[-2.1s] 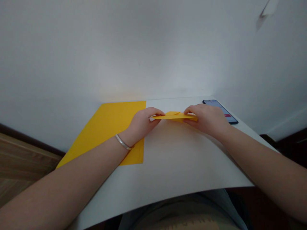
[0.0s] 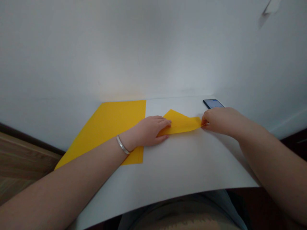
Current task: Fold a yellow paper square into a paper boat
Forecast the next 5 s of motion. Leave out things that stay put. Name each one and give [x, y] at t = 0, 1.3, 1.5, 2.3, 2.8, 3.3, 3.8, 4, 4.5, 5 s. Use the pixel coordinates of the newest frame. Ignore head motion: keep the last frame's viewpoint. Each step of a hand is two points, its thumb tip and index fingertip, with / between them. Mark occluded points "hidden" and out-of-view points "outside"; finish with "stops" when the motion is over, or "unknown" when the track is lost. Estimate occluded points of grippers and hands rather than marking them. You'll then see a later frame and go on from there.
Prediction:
left hand: [167, 136]/[172, 127] [168, 128]/[164, 129] [169, 129]/[165, 128] [169, 129]/[166, 127] [166, 128]/[163, 127] [167, 129]/[163, 126] [169, 128]/[164, 127] [164, 129]/[160, 126] [158, 130]/[157, 125] [169, 123]/[166, 114]
right hand: [205, 125]/[206, 127] [182, 127]/[181, 127] [181, 130]/[180, 127] [186, 129]/[187, 128] [201, 128]/[202, 127] [197, 124]/[192, 117] [181, 127]/[180, 126] [180, 128]/[179, 125] [180, 128]/[179, 125] [180, 128]/[181, 125]

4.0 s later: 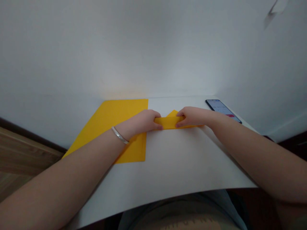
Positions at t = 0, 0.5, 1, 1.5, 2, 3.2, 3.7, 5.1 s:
folded yellow paper: [172, 121] [171, 121] [172, 120] [174, 120] [177, 121] stops
left hand: [162, 128]/[158, 125] [155, 129]/[155, 124] [167, 121]/[164, 113] [169, 123]/[175, 113] [165, 124]/[177, 117] [170, 126]/[176, 117] [170, 127]/[176, 119] [171, 127]/[178, 121]
right hand: [178, 126]/[177, 124] [178, 127]/[177, 124] [177, 127]/[179, 124] [177, 128]/[180, 125] [186, 127]/[190, 125] [194, 127]/[202, 125] [197, 126]/[206, 124] [186, 125]/[189, 122]

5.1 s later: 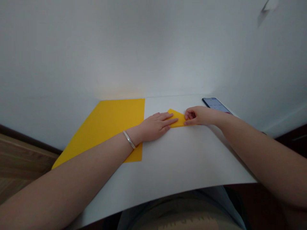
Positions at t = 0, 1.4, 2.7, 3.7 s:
left hand: [171, 126]/[177, 120] [172, 127]/[179, 122] [164, 128]/[172, 126] unknown
right hand: [186, 124]/[188, 121] [177, 125]/[185, 122] [189, 123]/[194, 120] [190, 122]/[195, 120]

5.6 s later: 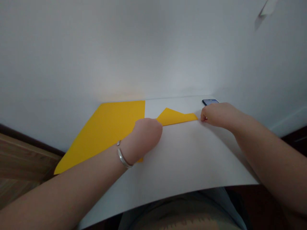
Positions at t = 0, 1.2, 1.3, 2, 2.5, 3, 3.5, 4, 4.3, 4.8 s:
folded yellow paper: [171, 117] [173, 116] [173, 116] [174, 115] [174, 107] [175, 98] [170, 107] [170, 105] [173, 106] [177, 110]
left hand: [154, 129]/[154, 133] [157, 124]/[152, 129] [160, 121]/[153, 124] [164, 122]/[165, 119] [165, 113]/[162, 91] [184, 114]/[163, 86] [169, 113]/[170, 96] [172, 114]/[174, 99] [171, 111]/[167, 89] [169, 120]/[177, 95]
right hand: [206, 120]/[205, 122] [186, 121]/[181, 122] [186, 121]/[181, 122] [184, 121]/[180, 120] [189, 108]/[187, 110] [180, 108]/[183, 106] [180, 114]/[175, 100] [181, 115]/[173, 96] [192, 108]/[180, 96] [189, 111]/[178, 94]

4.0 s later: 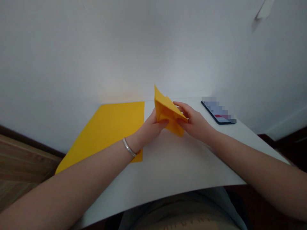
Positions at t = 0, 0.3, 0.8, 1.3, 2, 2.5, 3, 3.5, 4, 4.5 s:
folded yellow paper: [168, 112] [171, 113] [174, 117] [172, 124] [178, 123] [166, 118] [159, 117] [165, 121] [164, 121] [169, 121]
left hand: [170, 120]/[172, 106] [169, 118]/[165, 98] [167, 126]/[173, 105] [164, 126]/[173, 116] [174, 129]/[177, 130] [171, 129]/[169, 130] [169, 129]/[167, 129] [169, 133]/[171, 130] [170, 136]/[174, 131] [172, 135]/[177, 129]
right hand: [178, 122]/[171, 104] [188, 115]/[177, 103] [185, 117]/[175, 102] [180, 125]/[169, 113] [184, 123]/[176, 116] [182, 117]/[176, 112] [178, 127]/[172, 120] [186, 123]/[183, 123] [185, 124]/[183, 124] [186, 122]/[186, 120]

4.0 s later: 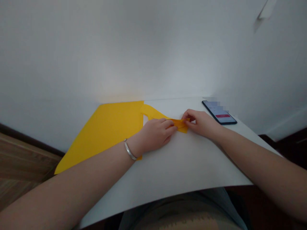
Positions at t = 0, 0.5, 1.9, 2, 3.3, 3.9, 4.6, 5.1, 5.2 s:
folded yellow paper: [166, 119] [171, 120] [173, 125] [173, 129] [172, 122] [162, 115] [167, 116] stops
left hand: [171, 134]/[175, 130] [174, 133]/[179, 127] [170, 133]/[179, 121] [175, 137]/[181, 126] [171, 130]/[169, 130] [170, 129]/[170, 129] [176, 130]/[170, 131] [175, 129]/[172, 128] [175, 128]/[172, 127]
right hand: [187, 123]/[184, 123] [188, 121]/[188, 118] [190, 118]/[188, 119] [190, 118]/[188, 118] [185, 123]/[178, 117] [185, 134]/[174, 130] [181, 129]/[181, 131] [182, 128]/[179, 125] [182, 128]/[179, 125]

